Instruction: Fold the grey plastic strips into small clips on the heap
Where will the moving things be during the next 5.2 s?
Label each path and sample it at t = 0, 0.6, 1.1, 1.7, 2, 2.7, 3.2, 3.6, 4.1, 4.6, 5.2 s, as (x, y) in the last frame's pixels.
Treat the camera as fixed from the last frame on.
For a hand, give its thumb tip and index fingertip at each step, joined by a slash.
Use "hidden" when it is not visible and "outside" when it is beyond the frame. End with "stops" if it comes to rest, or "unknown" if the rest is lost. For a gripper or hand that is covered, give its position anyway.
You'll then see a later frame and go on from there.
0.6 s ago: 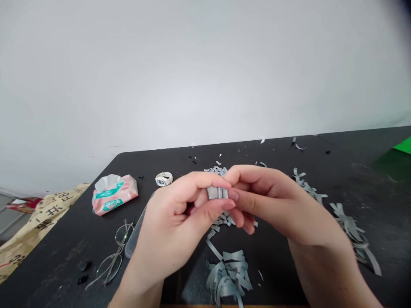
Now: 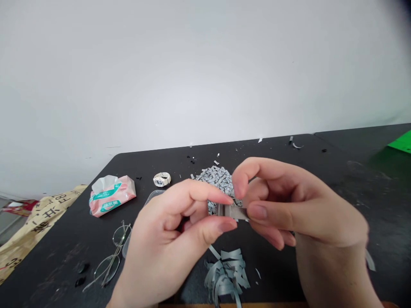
grey plastic strip: (238, 212) (236, 209) (221, 190) (227, 204) (228, 208) (231, 204) (224, 202) (247, 195) (240, 193) (207, 227) (222, 195)
small grey plastic clip: (222, 210) (222, 209) (216, 186) (224, 203) (224, 207) (215, 204) (219, 202) (229, 199) (219, 183) (187, 164) (209, 182)
left hand: (230, 211)/(232, 206) (227, 211)/(231, 204) (215, 194)/(219, 185) (222, 207)/(235, 196) (226, 212)/(229, 199) (211, 207)/(223, 192) (222, 207)/(234, 190) (225, 202)/(242, 194) (211, 192)/(224, 187) (189, 167)/(187, 174) (204, 191)/(209, 188)
right hand: (246, 211)/(243, 204) (243, 205)/(253, 210) (221, 192)/(225, 189) (220, 210)/(231, 218) (219, 214)/(254, 232) (240, 198)/(241, 231) (222, 200)/(226, 212) (222, 197)/(239, 207) (217, 195)/(231, 214) (224, 256)/(206, 255) (219, 192)/(215, 198)

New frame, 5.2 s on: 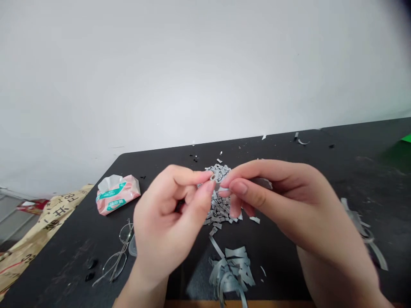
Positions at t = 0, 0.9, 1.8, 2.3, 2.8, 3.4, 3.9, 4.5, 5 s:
grey plastic strip: (226, 190) (247, 179) (226, 192) (234, 186) (245, 185) (266, 187) (257, 196) (215, 189) (223, 184)
small grey plastic clip: (213, 177) (226, 191) (222, 193) (220, 190) (219, 188) (220, 192) (219, 192) (220, 189) (216, 185)
left hand: (207, 187)/(212, 183) (222, 198)/(232, 181) (215, 196)/(231, 184) (213, 196)/(224, 181) (214, 194)/(222, 178) (215, 197)/(223, 189) (214, 197)/(225, 187) (212, 194)/(223, 186) (210, 191)/(219, 182)
right hand: (223, 188)/(218, 193) (227, 202)/(230, 195) (221, 204)/(226, 207) (229, 189)/(227, 193) (240, 202)/(267, 208) (233, 193)/(244, 200) (229, 198)/(228, 204) (222, 181)/(226, 187) (223, 197)/(229, 183)

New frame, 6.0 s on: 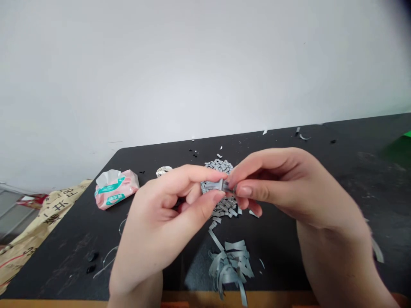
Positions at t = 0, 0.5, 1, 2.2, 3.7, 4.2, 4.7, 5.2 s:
grey plastic strip: (227, 187) (216, 187) (225, 182) (221, 189) (213, 174) (216, 177) (222, 177) (235, 185)
small grey plastic clip: (222, 185) (224, 187) (220, 182) (212, 181) (208, 171) (209, 179) (219, 179) (229, 179)
left hand: (213, 189)/(225, 182) (215, 191)/(229, 186) (209, 187)/(225, 180) (218, 186)/(226, 175) (212, 176)/(217, 160) (209, 182)/(221, 179) (215, 182)/(212, 193) (226, 191)/(238, 172)
right hand: (230, 194)/(229, 192) (219, 196)/(233, 187) (231, 189)/(228, 179) (221, 203)/(221, 204) (218, 178)/(212, 170) (222, 175)/(217, 186) (219, 176)/(217, 172) (231, 178)/(236, 167)

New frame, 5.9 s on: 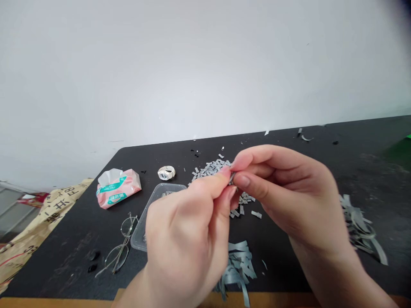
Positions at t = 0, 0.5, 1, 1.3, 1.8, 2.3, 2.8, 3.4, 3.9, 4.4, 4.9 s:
grey plastic strip: (232, 179) (241, 192) (234, 190) (230, 176) (235, 183) (233, 186) hidden hidden hidden hidden (230, 215)
small grey plastic clip: (230, 180) (238, 194) (230, 181) (226, 175) (232, 185) (229, 189) hidden hidden hidden (216, 210) (220, 211)
left hand: (223, 187)/(239, 178) (235, 195)/(238, 193) unknown
right hand: (228, 184)/(234, 168) (240, 189)/(252, 175) (230, 199)/(227, 188) (232, 190)/(232, 188) (233, 186)/(232, 177) (227, 190)/(229, 191) (225, 176)/(228, 189) (234, 171)/(239, 182) (226, 184)/(220, 185) (219, 239)/(218, 242) (226, 220)/(228, 215)

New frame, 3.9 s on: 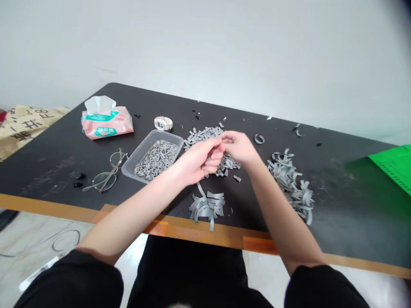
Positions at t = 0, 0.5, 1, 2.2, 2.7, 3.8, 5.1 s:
grey plastic strip: hidden hidden (218, 169) (221, 173) (211, 177) (222, 189) (227, 162)
small grey plastic clip: hidden (206, 164) (209, 165) (209, 176) (209, 176) hidden hidden
left hand: (221, 140)/(218, 151) (199, 166)/(204, 158) (203, 166)/(205, 162) (212, 179)/(213, 176) (210, 176)/(213, 173) (220, 190)/(217, 191) (219, 163)/(214, 159)
right hand: (222, 144)/(216, 143) (201, 188)/(199, 189) (214, 171)/(216, 169) (215, 174)/(207, 173) (211, 178)/(206, 180) (221, 186)/(224, 184) (221, 154)/(219, 156)

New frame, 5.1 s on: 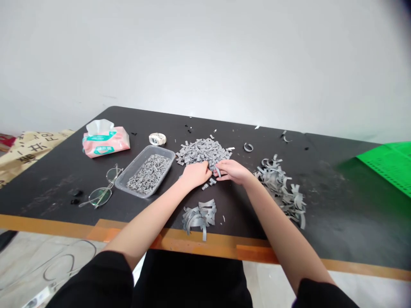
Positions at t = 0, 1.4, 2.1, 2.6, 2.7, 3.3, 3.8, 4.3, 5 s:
grey plastic strip: (218, 172) (215, 174) (204, 178) hidden hidden hidden hidden hidden hidden
short grey plastic piece: hidden (209, 170) (200, 170) (204, 173) (202, 172) (204, 173) (205, 175) (208, 171) hidden
left hand: (211, 174)/(206, 169) (210, 169)/(206, 175) (201, 167)/(198, 172) (206, 173)/(204, 177) (203, 169)/(200, 173) (206, 169)/(202, 175) (207, 170)/(203, 177) (211, 171)/(209, 176) (208, 175)/(210, 176)
right hand: (212, 164)/(211, 167) (214, 170)/(215, 176) (214, 184)/(203, 178) (213, 183)/(203, 186) (215, 182)/(206, 185) (223, 177)/(218, 170) (219, 177)/(216, 170) (208, 175)/(208, 178) (208, 174)/(210, 180)

